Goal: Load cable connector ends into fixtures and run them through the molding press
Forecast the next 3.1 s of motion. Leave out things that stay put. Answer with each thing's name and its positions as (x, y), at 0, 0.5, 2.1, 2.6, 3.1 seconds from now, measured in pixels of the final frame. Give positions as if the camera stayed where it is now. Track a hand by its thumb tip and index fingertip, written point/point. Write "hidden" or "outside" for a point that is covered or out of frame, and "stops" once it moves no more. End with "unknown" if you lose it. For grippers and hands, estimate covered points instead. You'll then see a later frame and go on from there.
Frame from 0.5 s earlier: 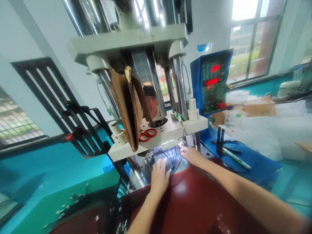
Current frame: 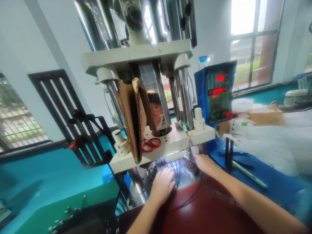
bunch of black cables with connectors: (175, 178) (175, 178) (184, 172) (177, 178) (177, 177)
left hand: (173, 182)/(175, 173) (170, 176)/(170, 166) (186, 173)/(186, 176) (176, 168)/(176, 161) (179, 166)/(177, 158)

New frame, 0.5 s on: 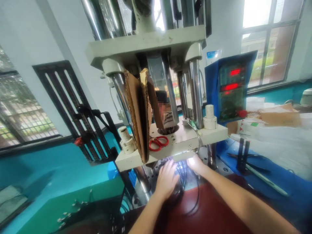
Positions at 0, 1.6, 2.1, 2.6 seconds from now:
bunch of black cables with connectors: (181, 179) (191, 173) (184, 179) (184, 178)
left hand: (177, 177)/(177, 166) (193, 175)/(193, 178) (183, 169)/(182, 161) (186, 166)/(184, 158)

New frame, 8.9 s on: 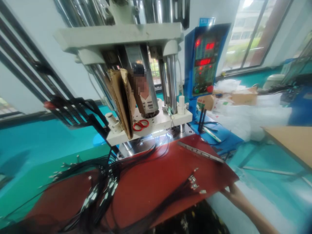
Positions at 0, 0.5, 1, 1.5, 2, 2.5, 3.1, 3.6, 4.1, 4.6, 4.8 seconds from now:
metal fixture bar with pegs: (201, 153) (201, 153) (201, 153) (201, 153) (201, 153) (201, 153) (190, 156) (184, 153) (182, 154) (179, 155) (178, 156)
bunch of black cables with connectors: (185, 189) (184, 184) (187, 187) (186, 175) (191, 178) (186, 175) (181, 171) (182, 171) (180, 172) (177, 170) (176, 170)
right hand: (220, 186)/(218, 180) (238, 199)/(232, 187) (202, 170)/(194, 170) (209, 181)/(200, 177) (205, 161)/(199, 147) (185, 158)/(177, 158) (201, 168)/(200, 170) (191, 163)/(185, 164) (190, 164)/(184, 163) (189, 166)/(183, 161) (187, 168)/(182, 161)

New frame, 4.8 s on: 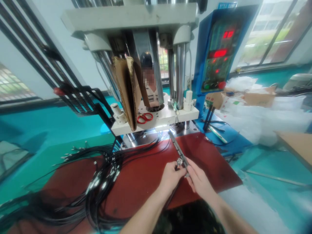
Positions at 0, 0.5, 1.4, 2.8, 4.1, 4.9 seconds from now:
metal fixture bar with pegs: (180, 153) (183, 154) (183, 156) (179, 156) stops
bunch of black cables with connectors: (177, 167) (178, 167) (178, 167) (171, 163) (165, 166) (165, 167)
left hand: (188, 169)/(182, 173) (183, 163)/(180, 168) (184, 165)/(184, 172) (182, 163)/(177, 166) (172, 155)/(170, 160) (169, 156)/(168, 161)

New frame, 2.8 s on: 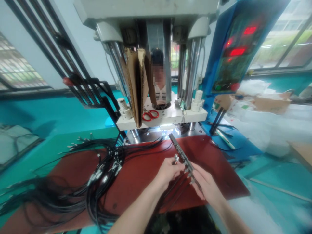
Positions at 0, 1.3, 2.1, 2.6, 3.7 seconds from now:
metal fixture bar with pegs: (183, 158) (179, 160) (180, 159) (177, 159) (176, 160)
bunch of black cables with connectors: (175, 165) (168, 167) (169, 168) (168, 169) (169, 175)
left hand: (187, 166)/(180, 168) (176, 157)/(173, 162) (173, 157)/(172, 162) (172, 157)/(171, 163) (168, 154)/(166, 160)

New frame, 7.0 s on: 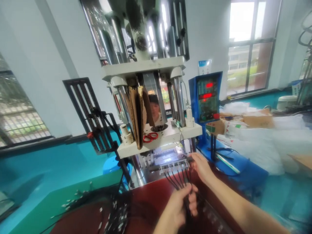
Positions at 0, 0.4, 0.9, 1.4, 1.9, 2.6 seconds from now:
metal fixture bar with pegs: (171, 165) (198, 162) (212, 181) (205, 179) (219, 183) (218, 183)
bunch of black cables with connectors: (184, 191) (193, 216) (174, 187) (190, 174) (191, 176) (194, 176)
left hand: (190, 183)/(195, 189) (206, 225)/outside (182, 175)/(187, 182) (194, 175)/(195, 180) (194, 176)/(196, 179) (196, 179)/(197, 173)
right hand: (191, 154)/(190, 156) (216, 160)/(215, 161) (233, 189)/(229, 186) (209, 173)/(208, 178) (238, 176)/(235, 170) (242, 191)/(237, 191)

